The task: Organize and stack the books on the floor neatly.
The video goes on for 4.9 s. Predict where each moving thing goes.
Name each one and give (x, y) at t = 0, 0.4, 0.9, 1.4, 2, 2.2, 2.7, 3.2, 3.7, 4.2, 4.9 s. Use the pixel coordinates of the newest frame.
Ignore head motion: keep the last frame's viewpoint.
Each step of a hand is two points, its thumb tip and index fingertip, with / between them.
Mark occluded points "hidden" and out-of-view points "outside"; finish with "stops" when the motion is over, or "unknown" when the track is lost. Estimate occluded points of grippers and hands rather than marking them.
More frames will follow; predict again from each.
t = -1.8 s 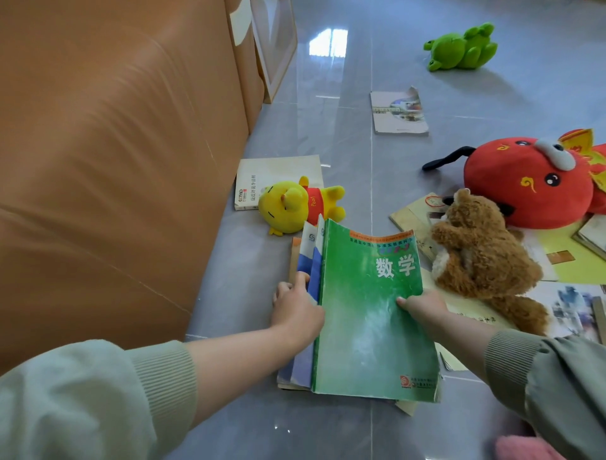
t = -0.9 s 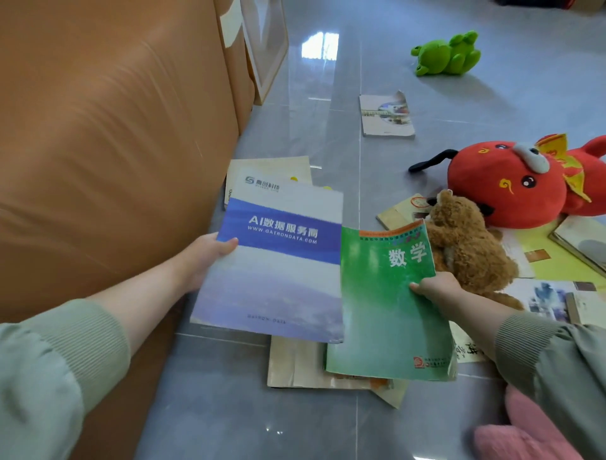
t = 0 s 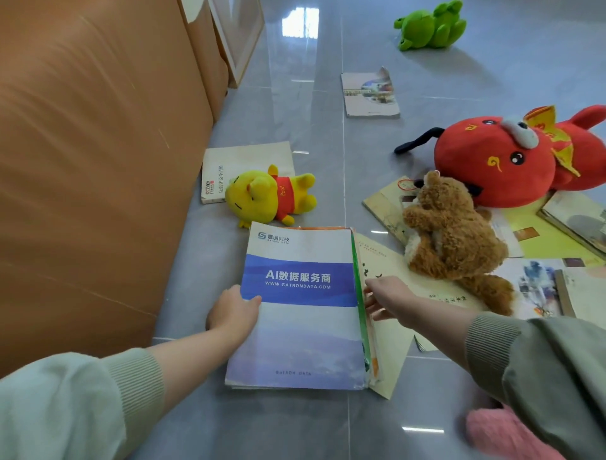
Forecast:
blue and white AI brochure: (298, 308) (316, 307) (295, 265) (265, 227) (262, 225) (264, 236) (269, 238) (268, 220) (302, 304) (335, 317) outside
green math textbook: (361, 304) (255, 276) (232, 210) (250, 178) (246, 168) (249, 194) (253, 196) (248, 162) hidden hidden hidden
stack of books with orange-edged cover: (371, 346) (299, 390) (310, 176) (262, 159) (258, 147) (261, 179) (266, 181) (262, 146) (285, 212) hidden hidden
left hand: (255, 295)/(245, 297) (290, 301)/(272, 303) (265, 282)/(260, 249) (232, 233)/(232, 197) (212, 224)/(234, 192) (209, 238)/(236, 204) (215, 261)/(239, 224) (227, 228)/(224, 206) (255, 257)/(257, 271) (287, 260)/(282, 276) (412, 80)/(460, 182)
right hand: (368, 280)/(364, 296) (350, 286)/(356, 297) (325, 283)/(330, 259) (300, 222)/(303, 193) (313, 230)/(303, 194) (321, 237)/(305, 203) (318, 254)/(309, 219) (306, 222)/(313, 201) (331, 253)/(335, 271) (375, 246)/(380, 283) outside

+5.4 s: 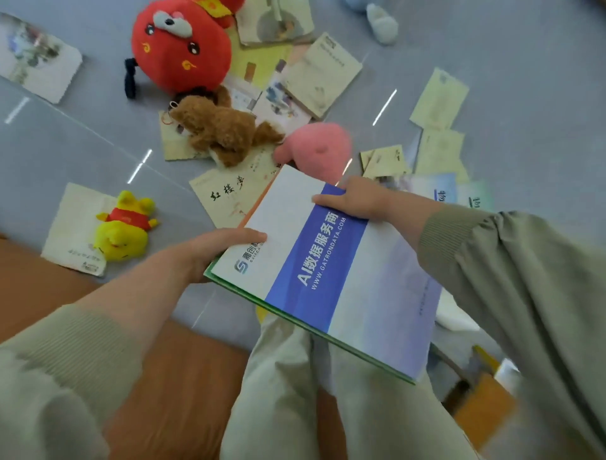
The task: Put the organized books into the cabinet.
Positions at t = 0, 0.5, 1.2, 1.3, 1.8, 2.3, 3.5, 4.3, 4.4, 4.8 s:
blue and white AI brochure: (333, 270) (441, 357) outside outside (537, 446) outside (540, 429) hidden hidden hidden
green math textbook: (308, 327) (401, 382) outside outside outside outside outside outside outside (575, 451)
stack of books with orange-edged cover: (260, 197) (421, 272) outside outside outside outside outside outside outside outside
small wooden stool: (483, 410) (483, 410) (483, 410) (483, 410) (483, 410) (483, 410) outside (488, 441) stops
left hand: (277, 254)/(272, 250) (415, 319)/(413, 315) outside outside/(498, 451) (523, 441)/(514, 414) outside (505, 399)/(499, 397) (544, 441)/(542, 425) (543, 432)/(541, 418) (518, 403)/(514, 391)
right hand: (313, 201)/(329, 208) (454, 284)/(455, 314) (531, 429)/(519, 438) (533, 450)/(530, 442) outside outside outside outside outside (577, 452)/(559, 451)

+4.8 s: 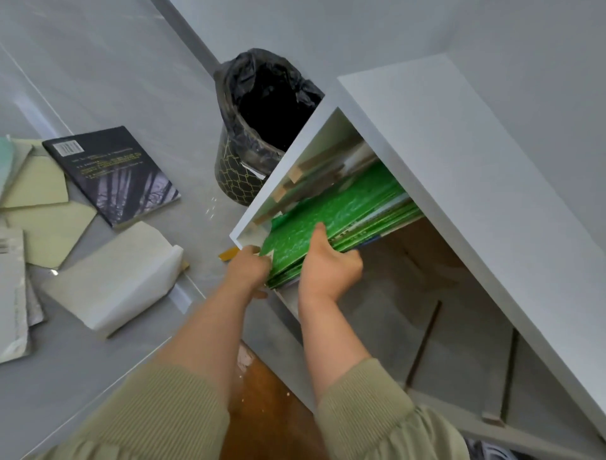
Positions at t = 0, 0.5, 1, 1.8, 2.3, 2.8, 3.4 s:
green math textbook: (331, 218) (367, 239) (345, 211) (329, 181) (336, 177) (338, 176) (335, 182)
stack of books with orange-edged cover: (365, 230) (395, 270) (373, 219) (339, 187) (343, 183) (345, 183) (341, 188)
left hand: (267, 256)/(260, 247) (299, 266)/(307, 267) (282, 242)/(291, 239) (263, 243)/(264, 244) (256, 245)/(258, 245) (255, 247)/(261, 246) (247, 244)/(254, 243)
right hand: (325, 221)/(326, 243) (363, 243)/(360, 264) (350, 205)/(354, 220) (292, 204)/(331, 201) (299, 200)/(330, 198) (294, 213)/(325, 207) (292, 223)/(299, 224)

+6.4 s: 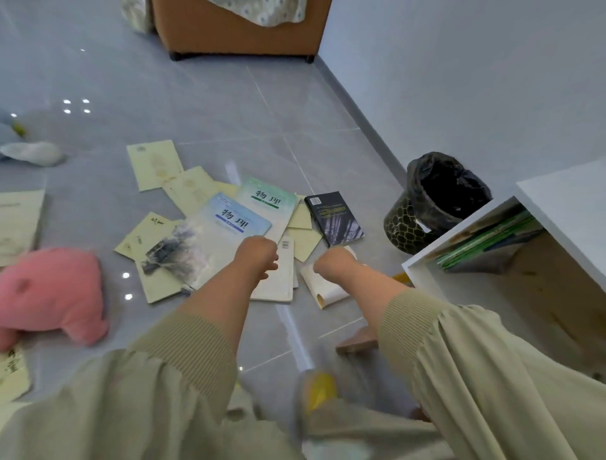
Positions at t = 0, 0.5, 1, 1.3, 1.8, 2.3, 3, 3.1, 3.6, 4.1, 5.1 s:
blue physics textbook: (208, 242) (208, 242) (208, 238) (197, 220) (184, 219) (177, 217) (153, 203) stops
green physics textbook: (265, 207) (265, 207) (265, 207) (265, 207) (265, 220) (264, 223) (207, 228) (204, 227) (205, 227) (198, 221) (201, 221)
purple textbook with pale back cover: (273, 280) (273, 280) (273, 280) (273, 280) (273, 280) (273, 280) (273, 280) (273, 280) (253, 293) (277, 257) (281, 200)
left hand: (270, 245)/(274, 247) (218, 256)/(224, 250) (193, 248)/(193, 240) (188, 229)/(191, 212) (186, 249)/(196, 211) (182, 242)/(190, 216) (194, 221)/(184, 203) (215, 230)/(208, 208) (237, 253)/(244, 227) (232, 246)/(239, 218) (210, 237)/(223, 228)

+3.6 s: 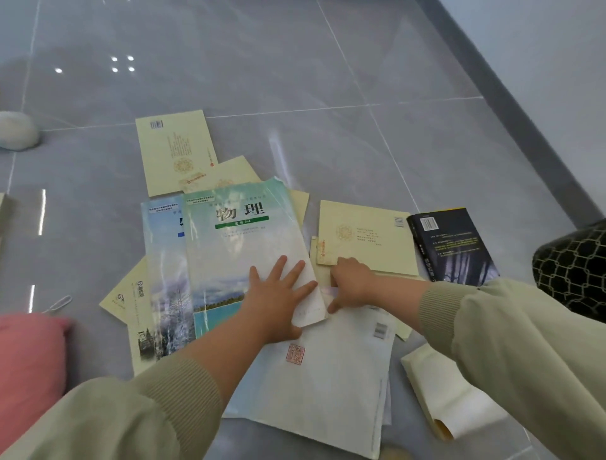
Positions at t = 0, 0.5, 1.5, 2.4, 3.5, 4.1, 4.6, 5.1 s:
blue physics textbook: (169, 275) (169, 275) (169, 275) (169, 275) (127, 125) hidden hidden hidden
green physics textbook: (251, 261) (241, 257) (246, 258) (294, 263) (185, 137) hidden hidden hidden
purple textbook with pale back cover: (317, 370) (363, 319) (394, 238) (211, 265) (251, 205) (251, 181) (261, 183) (261, 163)
left hand: (304, 326)/(317, 276) (298, 318)/(311, 263) (262, 299)/(282, 277) (167, 254)/(161, 254) (201, 212)/(202, 189) (211, 173)/(216, 135) (213, 185)/(227, 143) (213, 117)/(207, 101)
right hand: (326, 309)/(336, 288) (379, 262)/(377, 260) (418, 197)/(405, 199) (264, 251)/(293, 242) (293, 197)/(286, 196) (297, 168)/(298, 143) (300, 150)/(305, 139) (301, 130)/(313, 116)

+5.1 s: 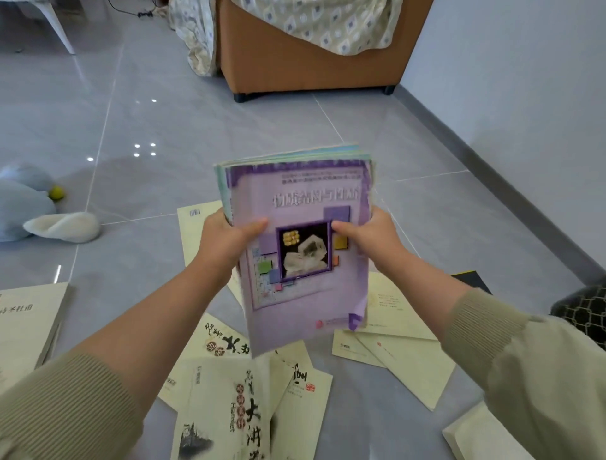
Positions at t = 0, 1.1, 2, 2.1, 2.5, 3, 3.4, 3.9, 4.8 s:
purple textbook with pale back cover: (301, 251) (343, 311) outside hidden hidden hidden outside outside outside
left hand: (265, 220)/(259, 208) (302, 317)/(306, 300) unknown
right hand: (332, 223)/(340, 211) (319, 268)/(330, 251) outside unknown

